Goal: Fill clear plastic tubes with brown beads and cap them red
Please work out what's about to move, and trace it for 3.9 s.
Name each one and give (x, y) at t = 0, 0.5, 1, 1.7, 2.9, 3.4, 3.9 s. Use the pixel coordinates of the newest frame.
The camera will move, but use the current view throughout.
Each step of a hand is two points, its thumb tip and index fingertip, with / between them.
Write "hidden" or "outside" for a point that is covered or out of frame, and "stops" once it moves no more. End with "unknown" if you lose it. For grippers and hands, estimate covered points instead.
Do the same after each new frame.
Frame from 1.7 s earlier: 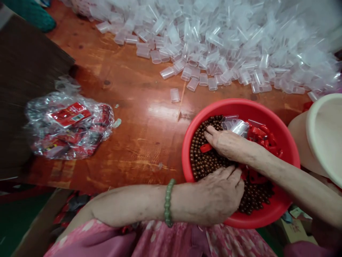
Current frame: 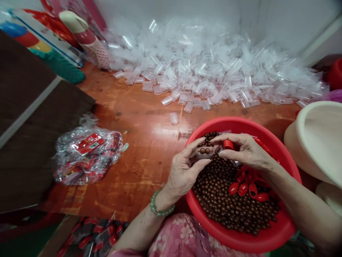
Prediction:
clear plastic tube: (205, 151) (213, 160) (211, 157) (209, 154) (208, 145) (202, 145) (200, 145)
red plastic cap: (228, 144) (232, 155) (235, 153) (233, 151) (232, 138) (218, 141) (215, 142)
left hand: (211, 161)/(208, 141) (222, 167)/(223, 162) (221, 166)/(224, 158) (220, 162)/(220, 154) (223, 152)/(216, 144) (220, 149)/(213, 144) (219, 147)/(215, 150)
right hand: (217, 154)/(209, 147) (221, 166)/(216, 160) (218, 164)/(231, 161) (217, 160)/(223, 157) (240, 129)/(238, 124) (221, 143)/(225, 138) (212, 156)/(210, 141)

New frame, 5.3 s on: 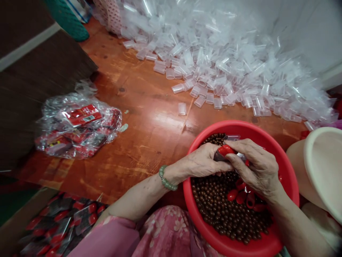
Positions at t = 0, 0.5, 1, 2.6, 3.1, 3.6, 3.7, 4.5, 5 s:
red plastic cap: (227, 151) (225, 155) (222, 148) (225, 160) hidden hidden hidden hidden hidden
clear plastic tube: hidden hidden hidden hidden hidden hidden hidden (239, 160) (224, 160)
left hand: (238, 170)/(225, 171) (239, 173)/(222, 173) (240, 168)/(228, 168) (260, 183)/(232, 185) unknown
right hand: (228, 155)/(222, 146) (228, 161)/(223, 155) (214, 172)/(220, 141) (215, 176)/(212, 158) (236, 185)/(238, 186) (228, 158)/(234, 145) (223, 155)/(233, 143) (240, 167)/(239, 154) (217, 167)/(220, 157)

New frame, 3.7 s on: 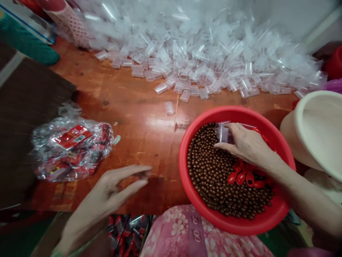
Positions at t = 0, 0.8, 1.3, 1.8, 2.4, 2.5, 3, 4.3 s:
clear plastic tube: hidden (232, 144) (217, 147) (204, 171) (213, 161) (212, 163) (210, 160) (209, 159)
left hand: (150, 180)/(153, 174) (212, 143)/(212, 134) (217, 130)/(215, 130) (220, 130)/(220, 127) (213, 165)/(220, 159) (213, 163)/(220, 160) (209, 173)/(221, 154) (195, 165)/(201, 140)
right hand: (216, 143)/(224, 129) (234, 150)/(231, 138) (212, 155)/(213, 146) (202, 166)/(210, 170) (209, 160)/(213, 168) (209, 158)/(211, 164) (222, 157)/(208, 150) (207, 172)/(198, 156)

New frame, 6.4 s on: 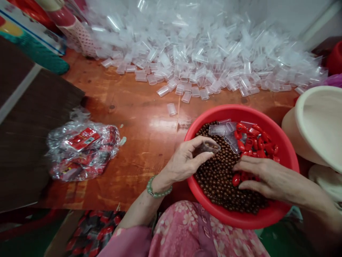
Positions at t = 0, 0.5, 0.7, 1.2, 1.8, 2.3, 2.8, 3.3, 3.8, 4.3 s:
red plastic cap: (237, 179) (239, 174) (251, 159) (215, 136) (217, 145) (224, 126) (206, 135) (191, 136) (190, 136) (199, 140)
left hand: (214, 154)/(216, 145) (215, 159)/(217, 142) (214, 161)/(217, 141) (215, 150)/(216, 136) (217, 152)/(221, 143) (217, 150)/(219, 145) (215, 149)/(219, 144) (212, 148)/(219, 146) (213, 148)/(217, 149) (212, 154)/(217, 143)

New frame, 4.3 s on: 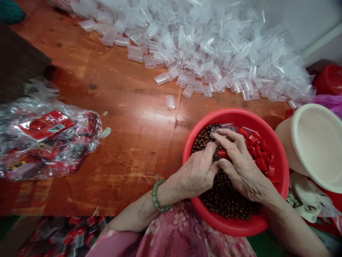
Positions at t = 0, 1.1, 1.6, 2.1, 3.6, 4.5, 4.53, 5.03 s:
left hand: (218, 161)/(223, 149) (222, 156)/(228, 151) (222, 164)/(220, 136) (223, 167)/(223, 139) (221, 165)/(225, 140) (223, 165)/(225, 139) (223, 165)/(226, 140) (220, 166)/(227, 146)
right hand: (217, 159)/(212, 132) (225, 155)/(223, 139) (223, 157)/(220, 148) (227, 163)/(223, 156) (223, 160)/(221, 152) (224, 158)/(223, 152) (224, 159)/(222, 153) (223, 160)/(221, 156)

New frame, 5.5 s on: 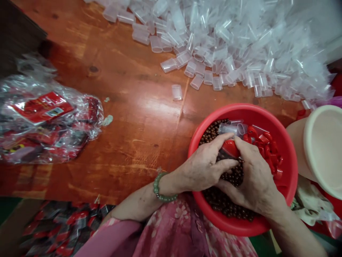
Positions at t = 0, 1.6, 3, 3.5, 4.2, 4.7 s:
clear plastic tube: hidden (225, 131) (228, 163) (229, 170) (230, 162) (239, 165)
left hand: (236, 161)/(236, 135) (126, 202)/(133, 185) (225, 172)/(235, 142) (234, 178)/(239, 171) (239, 173)/(240, 165) (251, 176)/(251, 164)
right hand: (213, 175)/(231, 138) (227, 136)/(228, 128) (227, 173)/(216, 161) (245, 176)/(234, 170) (259, 165)/(255, 155) (259, 160)/(261, 156)

